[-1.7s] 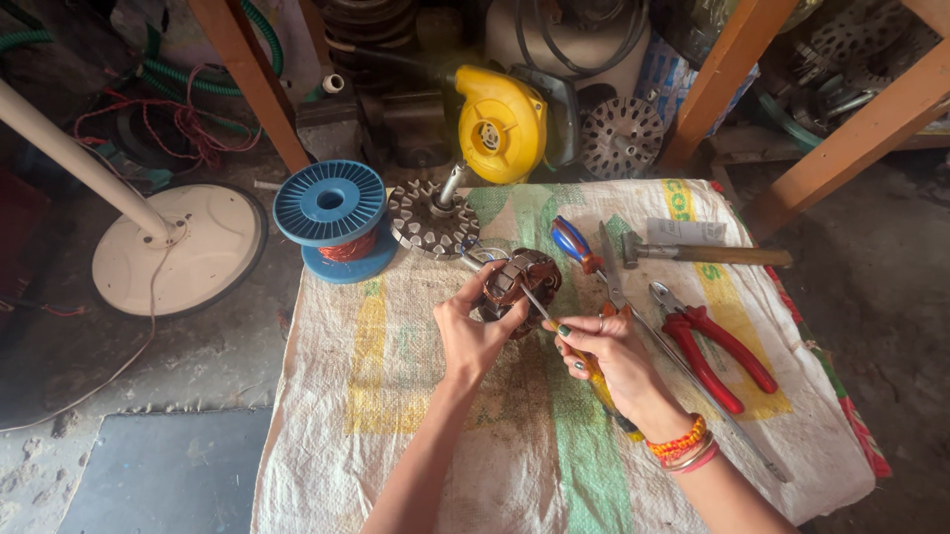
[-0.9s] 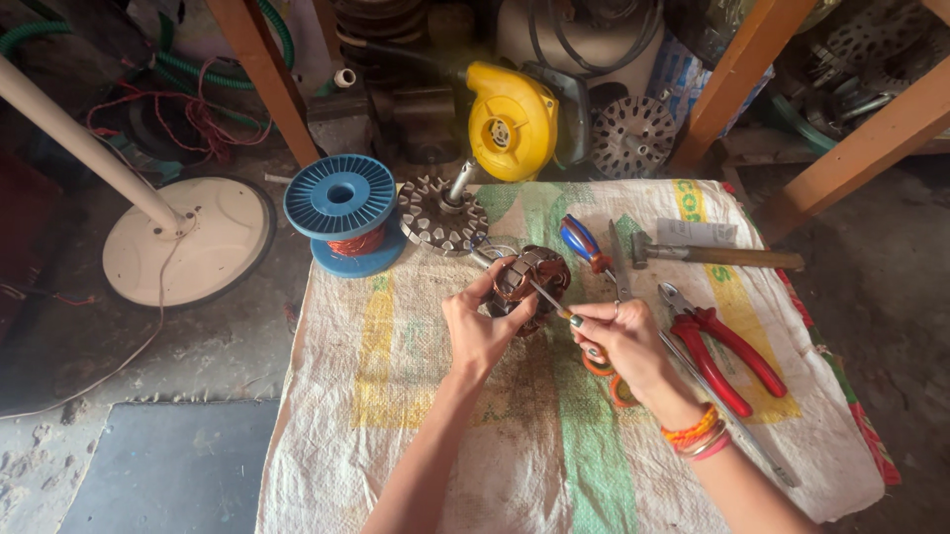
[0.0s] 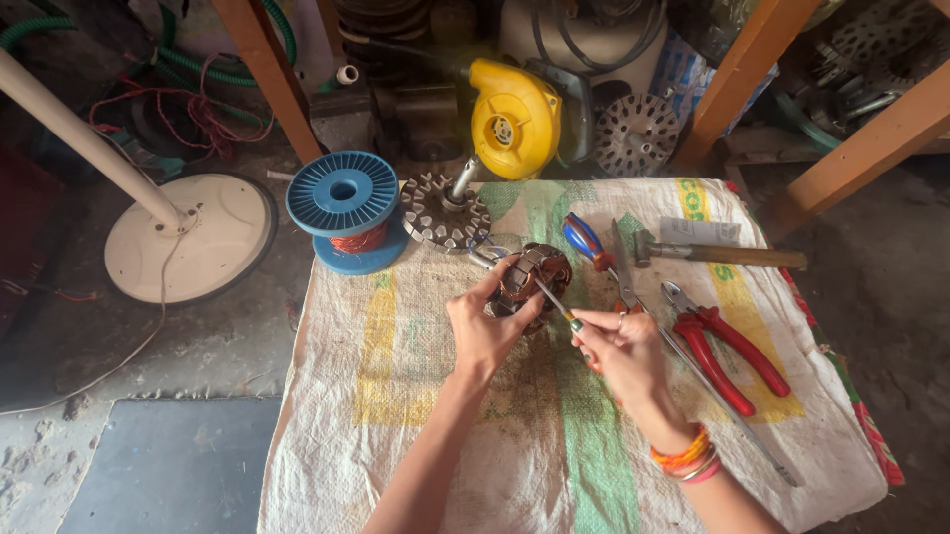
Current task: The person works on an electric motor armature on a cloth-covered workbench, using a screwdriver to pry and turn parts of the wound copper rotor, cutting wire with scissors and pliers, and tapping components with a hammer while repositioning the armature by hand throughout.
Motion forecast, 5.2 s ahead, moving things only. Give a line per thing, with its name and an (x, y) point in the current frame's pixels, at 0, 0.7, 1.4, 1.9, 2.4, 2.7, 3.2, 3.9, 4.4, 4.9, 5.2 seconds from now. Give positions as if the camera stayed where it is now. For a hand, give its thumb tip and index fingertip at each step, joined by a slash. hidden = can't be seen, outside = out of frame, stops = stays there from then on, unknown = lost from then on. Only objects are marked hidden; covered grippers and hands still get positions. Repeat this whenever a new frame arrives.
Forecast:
yellow and black screwdriver: (591, 341) (618, 334) (592, 302) (595, 307) (591, 298) (593, 295) (594, 291) (599, 284) stops
left hand: (536, 297)/(509, 252) (528, 289)/(512, 260) (532, 303)/(528, 267) (534, 304)/(527, 271) (527, 309)/(525, 275) (491, 308)/(512, 287) (499, 292)/(513, 280) (523, 286)/(531, 268) (518, 288)/(528, 273) (516, 284)/(534, 259) (508, 259)/(543, 250)
right hand: (582, 330)/(572, 311) (596, 326)/(589, 306) (554, 294)/(567, 260) (546, 293)/(563, 271) (551, 290)/(563, 266) (551, 289)/(571, 265) (554, 282)/(569, 265) (569, 277)/(578, 260) (563, 274)/(572, 266) (570, 271)/(577, 254) (574, 275)/(580, 256)

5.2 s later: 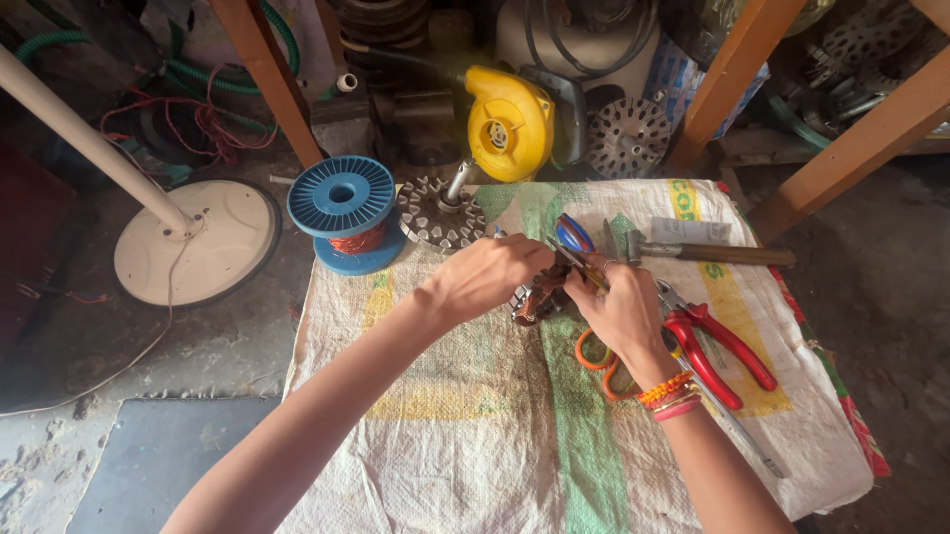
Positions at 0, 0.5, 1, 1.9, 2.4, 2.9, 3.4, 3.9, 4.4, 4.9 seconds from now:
copper-wound motor armature: (540, 291) (539, 290) (536, 291) (551, 286) (559, 291) (554, 285) (558, 282) (568, 284) (547, 284) (545, 286)
yellow and black screwdriver: (597, 282) (596, 282) (596, 283) hidden hidden hidden (676, 376) (676, 376) (642, 325) (663, 307)
left hand: (507, 261)/(542, 252) (523, 288)/(530, 269) (523, 272)/(531, 268) (565, 296)/(550, 243) (587, 302)/(565, 250) (581, 297)/(558, 245) (589, 295)/(560, 248) (588, 305)/(582, 252) (563, 286)/(550, 247) (561, 293)/(546, 254)
right hand: (572, 277)/(579, 258) (568, 274)/(573, 255) (566, 274)/(575, 258) (614, 285)/(617, 253) (595, 290)/(576, 262) (584, 271)/(601, 258) (589, 266)/(610, 244) (598, 284)/(604, 257) (634, 322)/(633, 287) (657, 309)/(643, 272)

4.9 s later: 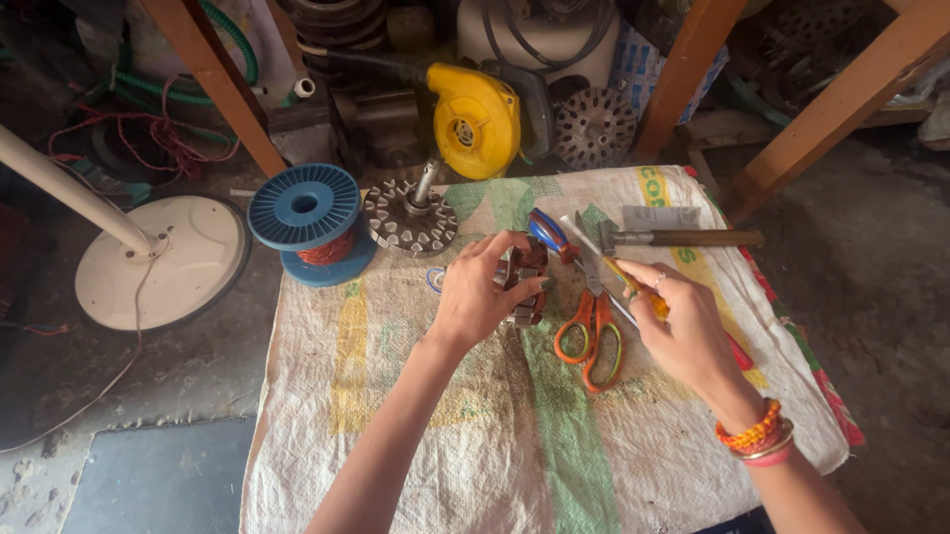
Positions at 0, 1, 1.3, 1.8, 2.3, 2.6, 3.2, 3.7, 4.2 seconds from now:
copper-wound motor armature: (524, 280) (533, 270) (533, 273) (550, 287) (549, 294) (546, 298) (540, 291) stops
yellow and black screwdriver: (641, 292) (634, 224) (621, 220) (626, 259) (621, 274) (620, 280) (589, 293) (585, 301) (600, 300)
left hand: (540, 286)/(523, 248) (529, 281)/(531, 226) (550, 287)/(536, 235) (570, 314)/(549, 240) (575, 317)/(562, 266) (570, 322)/(562, 274) (565, 308)/(567, 254) stops
right hand: (636, 295)/(619, 259) (605, 241)/(592, 234) (603, 241)/(594, 237) (589, 285)/(591, 283) (585, 287)/(599, 313) (581, 288)/(612, 301) (569, 276)/(580, 309) (578, 285)/(588, 321) (591, 270)/(588, 302)

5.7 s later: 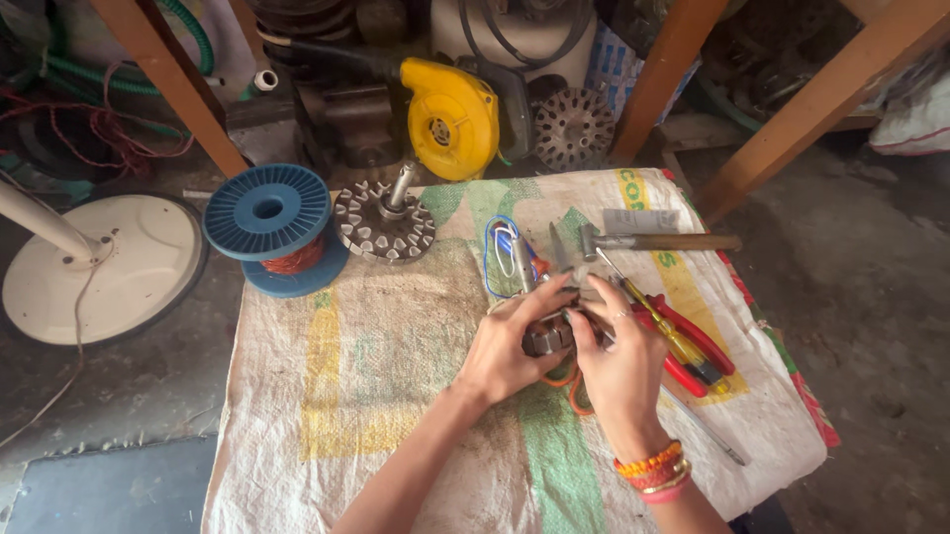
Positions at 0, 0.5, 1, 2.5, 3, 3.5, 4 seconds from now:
copper-wound motor armature: (548, 326) (550, 331) (552, 336) (500, 275) (511, 281) (509, 290) (524, 300)
yellow and black screwdriver: (653, 313) (653, 313) (653, 313) (643, 300) (641, 303) (681, 300) (665, 295)
left hand: (558, 356)/(562, 272) (560, 356)/(561, 276) (561, 358)/(565, 283) (494, 295)/(470, 250) (503, 305)/(491, 274) (508, 292)/(496, 263) (539, 325)/(530, 275)
right hand: (573, 311)/(590, 273) (599, 320)/(619, 292) (568, 346)/(599, 299) (637, 313)/(643, 287) (635, 308)/(635, 284) (601, 304)/(584, 280) (574, 310)/(561, 293)

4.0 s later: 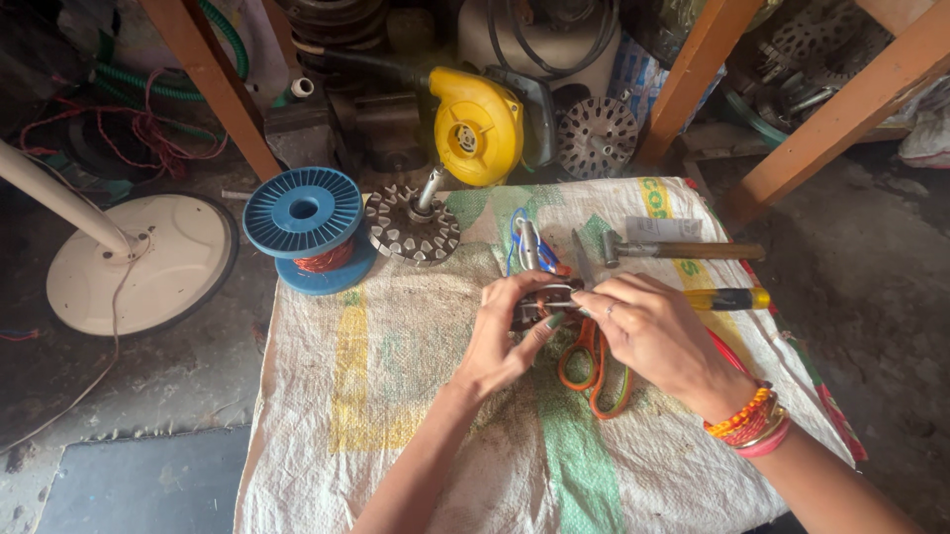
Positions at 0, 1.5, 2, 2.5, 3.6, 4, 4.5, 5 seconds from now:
copper-wound motor armature: (542, 304) (517, 293) (520, 291) (519, 296) stops
yellow and black screwdriver: (683, 300) (686, 352) (687, 348) (669, 333) (669, 333) (669, 333) (669, 335) (651, 376)
red-handled cutting pliers: (715, 344) (715, 344) (715, 344) (715, 344) (715, 344) (715, 344) (715, 344) (681, 332)
left hand: (556, 328)/(548, 280) (509, 313)/(518, 282) (500, 318)/(517, 283) (500, 333)/(510, 289) (509, 331)/(510, 312) (501, 324)/(505, 301) (501, 304)/(500, 295) (512, 308)/(509, 301)
right hand: (591, 314)/(578, 298) (602, 342)/(591, 320) (596, 311)/(594, 292) (546, 319)/(545, 308) (540, 322)/(533, 307) (539, 313)/(533, 305) (689, 335)/(690, 310) (647, 350)/(681, 311)

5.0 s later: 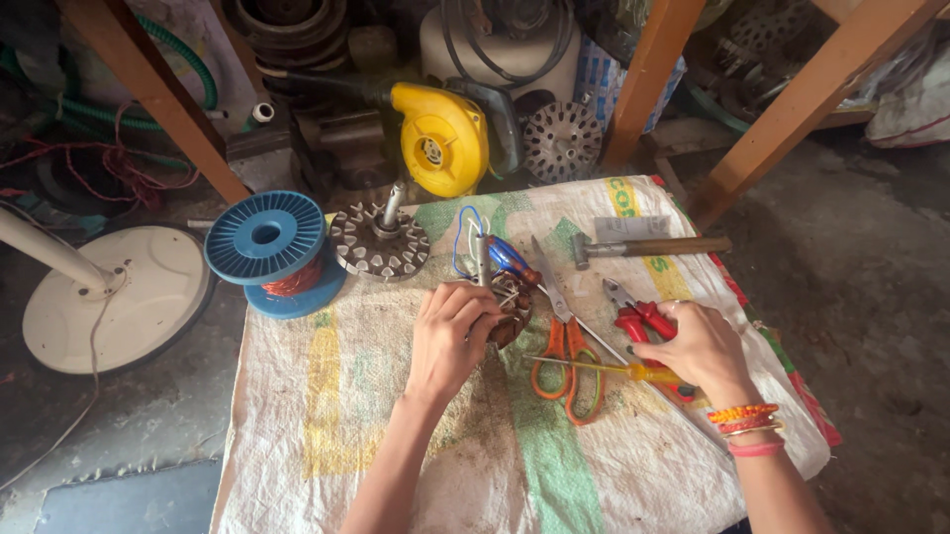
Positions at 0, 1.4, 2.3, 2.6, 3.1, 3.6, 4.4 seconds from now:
red-handled cutting pliers: (649, 328) (561, 377) (560, 380) (560, 384) (620, 324) (645, 311) (645, 311)
left hand: (494, 315)/(490, 309) (499, 317)/(495, 312) (499, 323)/(494, 314) (486, 319)/(490, 309) (425, 283)/(430, 276) (465, 322)/(466, 292) (498, 359)/(495, 325)
right hand: (634, 348)/(665, 306) (567, 396)/(527, 391) (583, 408)/(525, 392) (582, 413)/(524, 399) (628, 358)/(643, 356) (581, 315)/(578, 273) (515, 344)/(517, 322)

